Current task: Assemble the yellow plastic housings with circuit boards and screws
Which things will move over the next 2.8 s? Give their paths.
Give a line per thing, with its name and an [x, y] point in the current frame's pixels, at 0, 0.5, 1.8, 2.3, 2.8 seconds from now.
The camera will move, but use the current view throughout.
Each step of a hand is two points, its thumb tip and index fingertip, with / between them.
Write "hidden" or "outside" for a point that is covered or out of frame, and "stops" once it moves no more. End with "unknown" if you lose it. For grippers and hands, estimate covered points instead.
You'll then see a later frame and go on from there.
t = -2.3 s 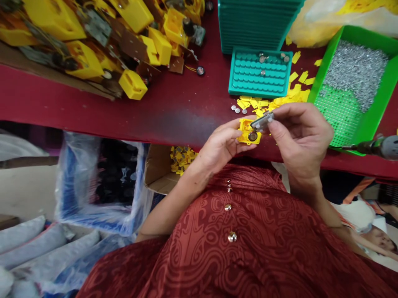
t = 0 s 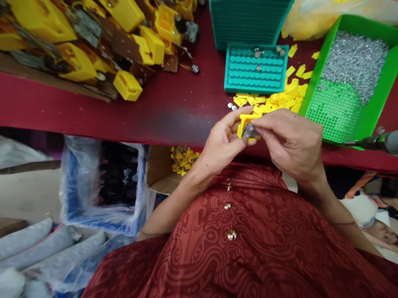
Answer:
yellow plastic housing: [249, 128] [250, 128] [267, 127] [268, 133] [271, 127]
small grey circuit board: [251, 132] [251, 128] [268, 127] [268, 133] [271, 127]
grey electric screwdriver: [387, 142] [387, 142] [387, 142] hidden outside
left hand: [263, 138]/[257, 110] [256, 130]/[254, 110] [277, 127]/[270, 113] [282, 132]/[274, 120] [286, 127]/[275, 116]
right hand: [257, 127]/[245, 131] [260, 124]/[253, 122] outside outside outside

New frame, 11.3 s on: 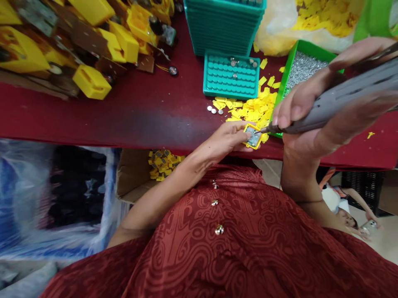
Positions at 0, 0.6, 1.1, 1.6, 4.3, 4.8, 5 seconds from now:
yellow plastic housing: [252, 137] [254, 135] [249, 143] [249, 138] [220, 123] stops
small grey circuit board: [252, 137] [254, 135] [249, 143] [249, 138] [218, 123] stops
grey electric screwdriver: [339, 101] hidden hidden hidden hidden [339, 135] [339, 135]
left hand: [258, 136]/[261, 134] [272, 134]/[257, 135] [266, 143]/[255, 138] [264, 140]/[253, 135] [233, 124]/[231, 108] [234, 134]/[224, 104] [234, 134]/[221, 104]

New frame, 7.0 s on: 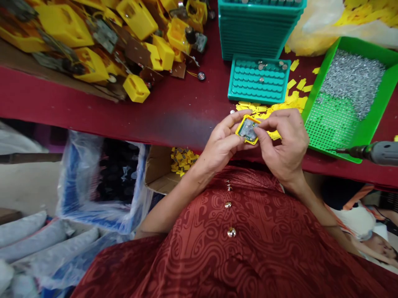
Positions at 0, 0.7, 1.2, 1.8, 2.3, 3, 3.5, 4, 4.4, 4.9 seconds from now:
yellow plastic housing: [249, 130] [267, 133] [276, 144] [266, 137] [262, 134] [242, 125] [233, 118] [214, 112] [217, 114] [217, 117]
small grey circuit board: [249, 130] [268, 133] [275, 145] [265, 137] hidden hidden hidden hidden hidden hidden
left hand: [250, 140]/[252, 112] [263, 141]/[264, 119] [277, 161]/[268, 132] [269, 141]/[266, 127] [255, 134]/[263, 134] [237, 119]/[247, 117] [227, 110]/[234, 108] [204, 104]/[216, 104] [209, 107]/[218, 105] [212, 110]/[218, 108]
right hand: [258, 125]/[256, 128] [274, 126]/[272, 126] [283, 138]/[277, 141] [288, 133]/[278, 127] [261, 143]/[260, 123] [282, 94]/[274, 95] [267, 80]/[260, 82] [262, 81]/[259, 81] [249, 99]/[245, 103] [246, 114]/[242, 121]

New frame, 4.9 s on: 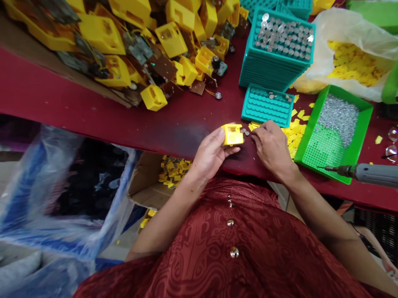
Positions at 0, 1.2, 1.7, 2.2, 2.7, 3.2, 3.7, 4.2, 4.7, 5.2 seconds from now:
yellow plastic housing: [233, 134] [236, 137] [239, 140] [238, 140] [238, 143] [231, 139] [232, 137] [236, 139] [238, 141] [235, 143]
silver button cell: hidden [252, 125] [246, 129] [239, 133] hidden hidden hidden hidden hidden hidden
left hand: [229, 128]/[234, 126] [238, 131]/[239, 127] [238, 132]/[240, 133] [235, 132]/[240, 133] [236, 134]/[243, 138] [229, 130]/[238, 130] [228, 130]/[235, 128] [236, 132]/[241, 130] [241, 135]/[243, 130] [243, 137]/[242, 133]
right hand: [254, 133]/[249, 138] [250, 127]/[249, 124] [246, 129]/[240, 131] [243, 132]/[238, 136] [243, 135]/[237, 141] [254, 127]/[250, 130] [252, 129]/[248, 132] [240, 132]/[240, 135] [240, 137]/[245, 138] [256, 132]/[263, 133]

